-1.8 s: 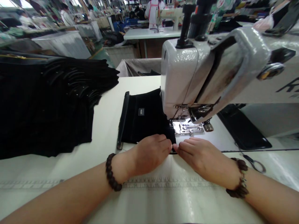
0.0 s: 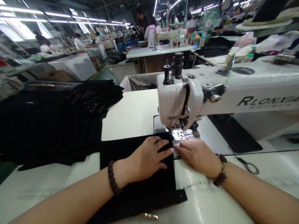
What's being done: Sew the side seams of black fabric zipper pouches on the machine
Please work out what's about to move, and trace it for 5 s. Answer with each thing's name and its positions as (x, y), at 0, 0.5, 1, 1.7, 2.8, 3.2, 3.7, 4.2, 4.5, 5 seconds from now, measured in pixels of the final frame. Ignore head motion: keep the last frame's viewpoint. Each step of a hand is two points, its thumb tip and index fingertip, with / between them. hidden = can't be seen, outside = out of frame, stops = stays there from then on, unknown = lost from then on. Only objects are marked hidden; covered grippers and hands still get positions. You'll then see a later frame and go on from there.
black fabric zipper pouch: (138, 174) (141, 178) (140, 175) (139, 176) (141, 174) (141, 159) (141, 139) (140, 129) (141, 137) (141, 131)
left hand: (165, 164)/(172, 150) (172, 166)/(177, 154) (170, 166)/(176, 154) (174, 215)/(174, 184) (182, 215)/(184, 193) (172, 189)/(179, 174) (167, 158)/(173, 149) (163, 139)/(169, 138) (164, 158)/(171, 148) (162, 147)/(169, 140)
right hand: (178, 150)/(177, 151) (179, 151)/(176, 149) (181, 150)/(171, 141) (202, 206)/(185, 182) (208, 213)/(188, 198) (191, 186)/(181, 182) (179, 157)/(178, 159) (180, 143)/(179, 140) (188, 148)/(187, 149) (178, 147)/(177, 141)

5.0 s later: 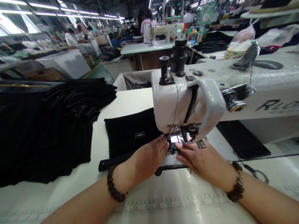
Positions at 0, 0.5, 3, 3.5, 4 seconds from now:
black fabric zipper pouch: (23, 132) (23, 132) (23, 132) (10, 139) outside
left hand: (161, 154)/(168, 146) (161, 147)/(168, 141) outside unknown

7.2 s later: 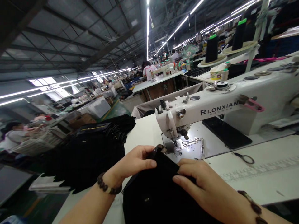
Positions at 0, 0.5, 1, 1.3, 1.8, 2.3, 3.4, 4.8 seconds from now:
black fabric zipper pouch: (159, 194) (155, 197) (154, 197) (153, 197) (152, 198) (148, 198) (163, 169) (163, 168)
left hand: (159, 166)/(165, 159) (159, 158)/(160, 159) (160, 155)/(155, 162) (159, 154)/(152, 161) (158, 153)/(152, 160) (156, 157)/(153, 164) unknown
right hand: (174, 176)/(181, 190) (175, 171)/(188, 187) (176, 175)/(189, 186) (174, 174)/(188, 181) (176, 176)/(188, 184) (188, 191)/(168, 189) (184, 157)/(180, 159) (185, 161)/(181, 160)

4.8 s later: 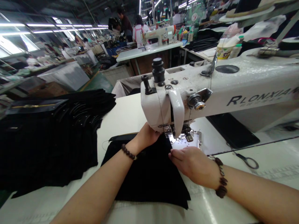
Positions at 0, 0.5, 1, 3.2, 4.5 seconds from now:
black fabric zipper pouch: (146, 169) (143, 170) (139, 166) (133, 164) (138, 158)

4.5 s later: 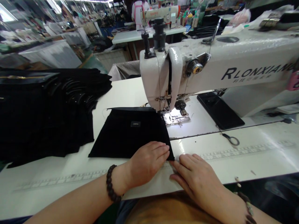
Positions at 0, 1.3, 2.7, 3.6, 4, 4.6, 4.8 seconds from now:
black fabric zipper pouch: (133, 134) (134, 135) (132, 120) (131, 106) (130, 105) (133, 165) (142, 171)
left hand: (166, 159)/(170, 155) (165, 163)/(171, 157) (158, 141)/(164, 139) (156, 118)/(159, 118) (155, 117)/(158, 118) (154, 136)/(160, 129) (157, 138)/(161, 129)
right hand: (172, 171)/(171, 166) (176, 172)/(172, 168) (171, 151)/(166, 142) (166, 141)/(163, 128) (165, 140)/(164, 128) (166, 139)/(164, 128) (168, 139)/(165, 129)

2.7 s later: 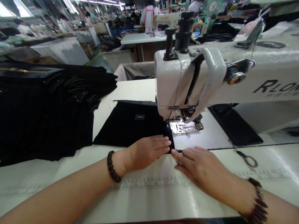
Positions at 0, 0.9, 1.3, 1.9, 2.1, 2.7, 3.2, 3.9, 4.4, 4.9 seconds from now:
black fabric zipper pouch: (136, 126) (135, 109) (135, 109) (133, 178) (143, 187) (144, 193) (138, 215) (157, 202) (158, 209) (152, 200)
left hand: (164, 153)/(170, 150) (162, 126)/(165, 126) (162, 124)/(164, 125) (158, 146)/(165, 138) (162, 149)/(166, 139) outside/(176, 198) outside outside outside outside
right hand: (177, 166)/(172, 153) (171, 152)/(169, 137) (171, 151)/(169, 137) (172, 151)/(170, 138) (174, 151)/(172, 138) outside outside outside/(196, 210) outside/(191, 222) outside

